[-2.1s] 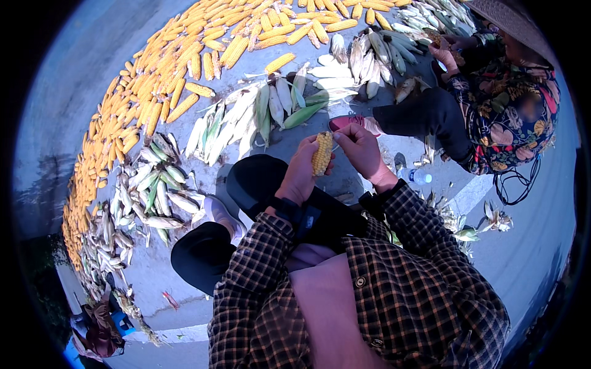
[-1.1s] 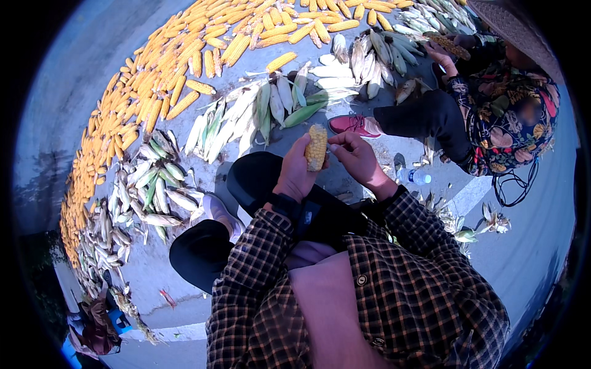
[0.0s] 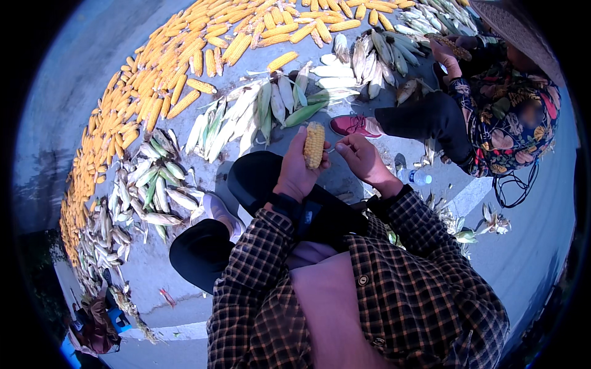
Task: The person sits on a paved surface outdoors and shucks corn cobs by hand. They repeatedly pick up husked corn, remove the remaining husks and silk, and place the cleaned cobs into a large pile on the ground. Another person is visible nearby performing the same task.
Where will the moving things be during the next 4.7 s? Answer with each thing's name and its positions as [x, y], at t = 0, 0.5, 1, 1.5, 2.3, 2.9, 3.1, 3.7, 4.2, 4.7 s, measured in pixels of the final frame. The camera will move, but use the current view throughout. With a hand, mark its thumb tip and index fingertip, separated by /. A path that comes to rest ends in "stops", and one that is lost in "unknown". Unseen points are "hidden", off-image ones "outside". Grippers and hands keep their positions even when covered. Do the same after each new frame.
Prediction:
short yellow corn cob: [314, 145] [314, 144] [316, 147] [317, 148] [338, 145] [337, 146] [331, 143] [361, 184] [343, 133] hidden
left hand: [306, 133]/[319, 135] [301, 134]/[319, 133] [304, 135]/[322, 136] [305, 135]/[325, 137] [333, 127]/[336, 127] [327, 129]/[331, 128] [331, 143]/[328, 134] [322, 142]/[330, 155] [326, 143]/[335, 149] [328, 144]/[335, 148]
right hand: [340, 148]/[341, 146] [332, 154]/[331, 148] [336, 148]/[335, 143] [336, 140]/[334, 135] [346, 132]/[347, 140] [339, 145]/[336, 145] [330, 160]/[331, 151] [362, 188]/[365, 188] [359, 146]/[359, 134] [337, 148]/[333, 149]

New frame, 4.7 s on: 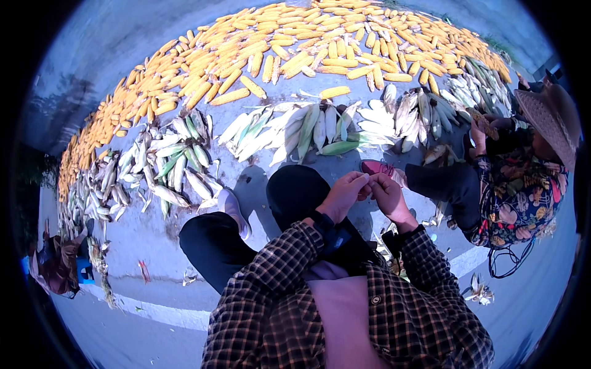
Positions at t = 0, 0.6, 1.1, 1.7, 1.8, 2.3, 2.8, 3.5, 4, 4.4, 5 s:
slender green ear of corn in husk: [168, 166] [168, 166] [168, 166] [168, 166] [168, 166] [168, 166] [168, 166] [168, 166] [168, 166] [167, 168] [213, 123]
left hand: [365, 176]/[370, 181] [345, 159]/[370, 170] [350, 156]/[368, 165] [353, 155]/[377, 166] [358, 157]/[378, 168] [252, 136]/[263, 138] [224, 169]/[228, 172] [198, 171]/[196, 175] [189, 164]/[180, 157] [185, 172]/[184, 171] [192, 126]/[198, 125]
right hand: [372, 182]/[367, 182] [345, 195]/[345, 165] [375, 182]/[377, 169] [374, 193]/[374, 186] [376, 190]/[373, 185] [351, 194]/[353, 210] [355, 189]/[364, 201] [356, 184]/[365, 198] [360, 193]/[368, 212] [352, 184]/[362, 203] [354, 200]/[363, 209]

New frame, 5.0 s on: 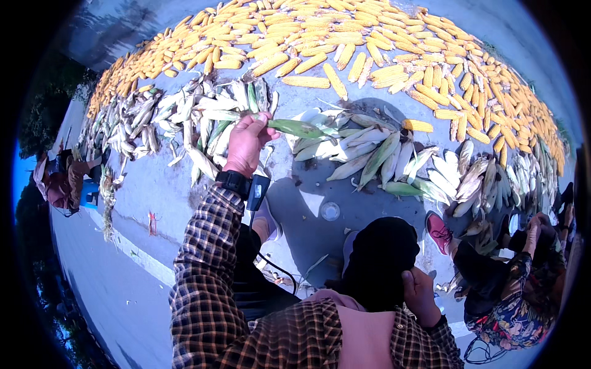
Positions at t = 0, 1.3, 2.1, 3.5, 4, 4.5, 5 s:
slender green ear of corn in husk: [295, 128] [423, 292] [418, 297] [415, 294] [423, 284] [420, 287] [419, 286]
left hand: [265, 116]/[272, 117] [421, 264]/[422, 256] [419, 271]/[420, 265] [419, 270]/[417, 267] [422, 256]/[421, 254] [426, 255]/[425, 253] [423, 249]/[421, 248]
right hand: [406, 273]/[409, 282] [431, 271]/[433, 264] [425, 274]/[427, 269] [422, 272]/[424, 268] [413, 274]/[424, 267] [412, 277]/[419, 264] [414, 272]/[421, 271]

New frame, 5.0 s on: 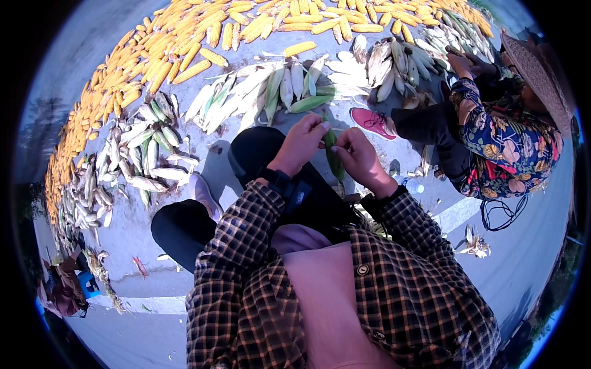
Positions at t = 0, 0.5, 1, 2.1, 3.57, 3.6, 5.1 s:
slender green ear of corn in husk: [333, 152] [325, 135] [324, 131] [336, 147] [328, 132] [328, 131] [333, 158]
left hand: [327, 124]/[328, 126] [303, 109]/[309, 110] [300, 106]/[306, 109] [332, 132]/[331, 126] [308, 108]/[312, 109] [309, 109]/[312, 110] [326, 124]/[326, 129]
right hand: [336, 151]/[343, 146] [355, 176]/[360, 172] [370, 160]/[370, 155] [338, 136]/[339, 128] [358, 183]/[358, 179] [357, 181]/[357, 177] [337, 137]/[339, 132]

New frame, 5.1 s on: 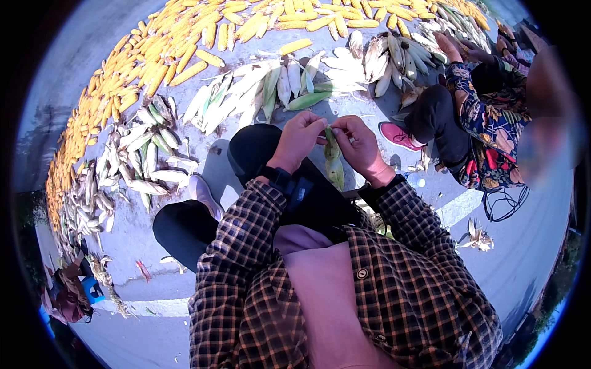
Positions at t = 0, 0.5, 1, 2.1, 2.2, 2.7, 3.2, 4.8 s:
slender green ear of corn in husk: [332, 154] [328, 153] [323, 142] [320, 129] [322, 132] [326, 141] [325, 137] [338, 138]
left hand: [324, 120]/[325, 125] [325, 122]/[324, 127] [312, 111]/[314, 114] [319, 112]/[318, 115] [321, 114]/[320, 117] [329, 121]/[329, 120] [321, 115]/[321, 117] [323, 105]/[325, 108]
right hand: [336, 133]/[337, 128] [338, 137]/[340, 135] [337, 159]/[339, 155] [326, 133]/[331, 123] [324, 130]/[329, 122] [332, 130]/[334, 127] [337, 129]/[338, 127] [341, 155]/[341, 142]

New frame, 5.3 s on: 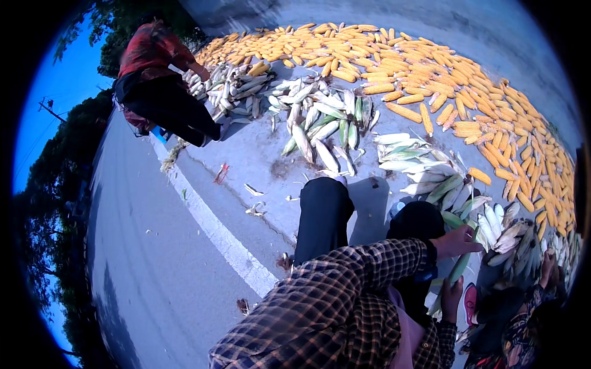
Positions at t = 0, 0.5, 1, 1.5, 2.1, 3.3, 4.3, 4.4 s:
slender green ear of corn in husk: [459, 268] [459, 267] [456, 274] [454, 272] [466, 247] [468, 254] [477, 261] [483, 261]
left hand: [478, 244]/[474, 238] [465, 270]/[460, 267] [454, 275]/[454, 268] [454, 277]/[451, 271] [468, 268]/[464, 258] [462, 267]/[470, 259] [459, 273]/[467, 260] [459, 273]/[467, 259]
right hand: [447, 280]/[451, 276] [443, 278]/[447, 275] [440, 275]/[441, 271] [436, 279]/[438, 278] [459, 282]/[463, 277] [471, 280]/[468, 282] [477, 261]/[475, 262] [479, 264]/[475, 264]

